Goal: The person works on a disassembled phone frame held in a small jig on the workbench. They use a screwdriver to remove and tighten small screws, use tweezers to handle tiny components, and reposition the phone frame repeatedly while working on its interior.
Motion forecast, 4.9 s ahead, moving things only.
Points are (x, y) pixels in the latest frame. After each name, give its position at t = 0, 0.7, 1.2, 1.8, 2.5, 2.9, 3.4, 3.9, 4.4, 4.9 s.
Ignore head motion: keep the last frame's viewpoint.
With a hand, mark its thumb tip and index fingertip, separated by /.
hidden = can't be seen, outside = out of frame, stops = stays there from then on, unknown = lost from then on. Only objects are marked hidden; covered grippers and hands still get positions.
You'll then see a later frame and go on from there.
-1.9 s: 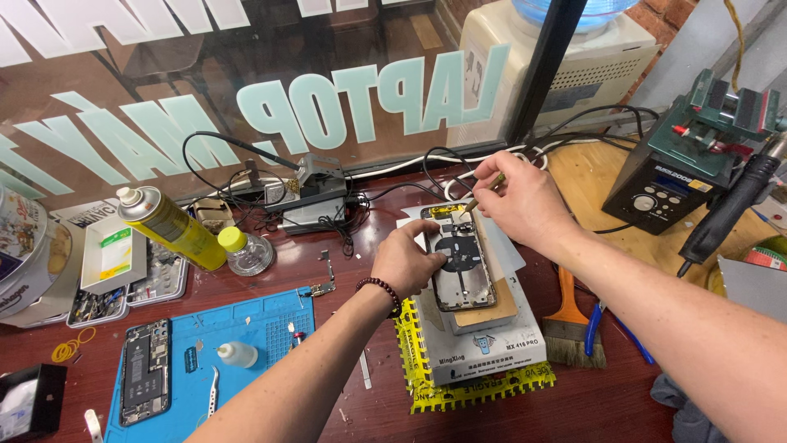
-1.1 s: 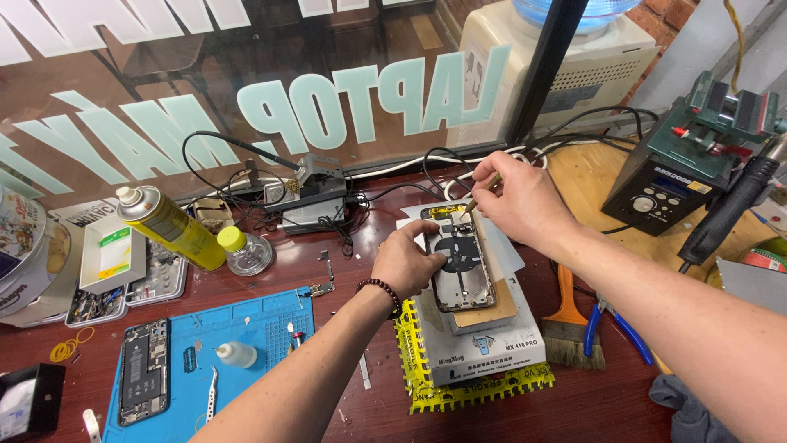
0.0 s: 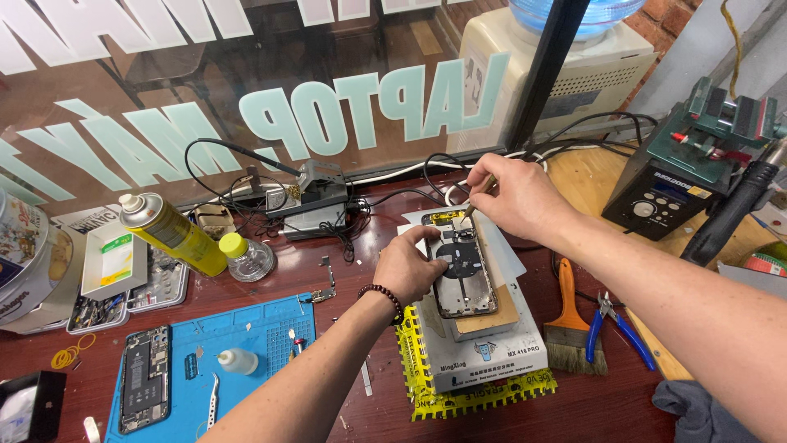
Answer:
gold precision screwdriver: (480, 197) (466, 199) (468, 198) (468, 201) (490, 198) (451, 221) (443, 224) (457, 218) (491, 200) (491, 206)
left hand: (444, 266)/(440, 238) (442, 264)/(439, 238) (442, 263)/(437, 237) (443, 262)/(435, 239) (443, 244)/(429, 232) (382, 250)/(378, 254) (256, 310)/(241, 321) (260, 314)/(243, 325) (312, 244)/(310, 248) (449, 273)/(447, 282)
right hand: (473, 196)/(477, 182) (460, 194)/(450, 185) (463, 194)/(470, 187) (462, 193)/(454, 188) (482, 196)/(477, 185) (446, 215)/(443, 206) (436, 221)/(435, 212) (452, 214)/(450, 204) (491, 194)/(490, 179) (494, 201)/(489, 182)

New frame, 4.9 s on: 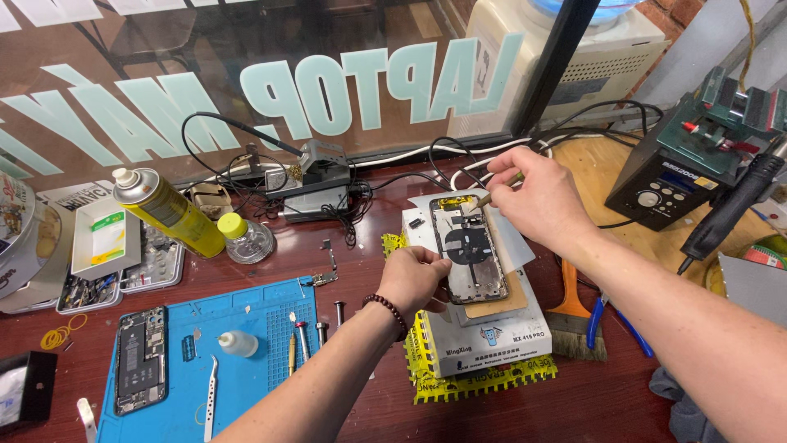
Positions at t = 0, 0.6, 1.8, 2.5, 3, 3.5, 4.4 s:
gold precision screwdriver: (496, 193) (495, 193) (483, 197) (466, 205) (469, 200) (465, 205) (492, 187)
disassembled phone frame with black charging coil: (469, 249) (474, 262) stops
left hand: (449, 260)/(447, 269) (458, 279)/(452, 287) (451, 269)/(448, 276) (453, 268)/(447, 275) (447, 247)/(440, 253) (448, 247)/(441, 254) (446, 229)/(442, 229)
right hand: (499, 188)/(494, 169) (497, 188)/(491, 172) (484, 192)/(474, 175) (455, 193)/(455, 185) (466, 188)/(457, 174) (467, 188)/(455, 176) (488, 186)/(482, 167)

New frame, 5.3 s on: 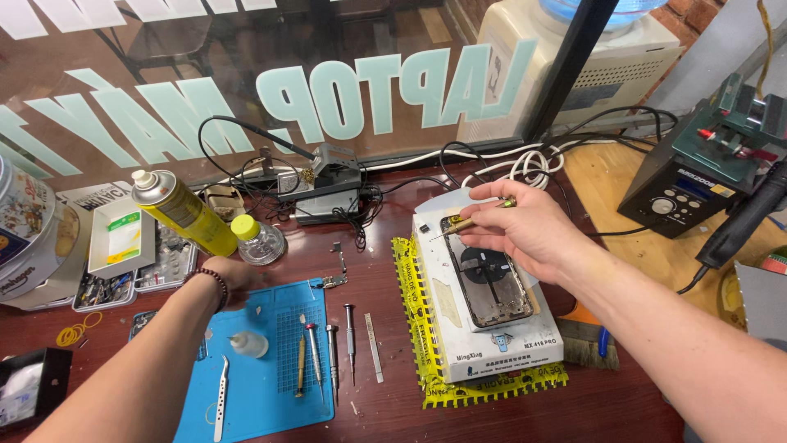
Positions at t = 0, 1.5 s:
gold precision screwdriver: (480, 217) (522, 194)
left hand: (269, 281)/(264, 282) (438, 263)/(431, 279)
right hand: (476, 213)/(472, 196) (520, 191)/(520, 175)

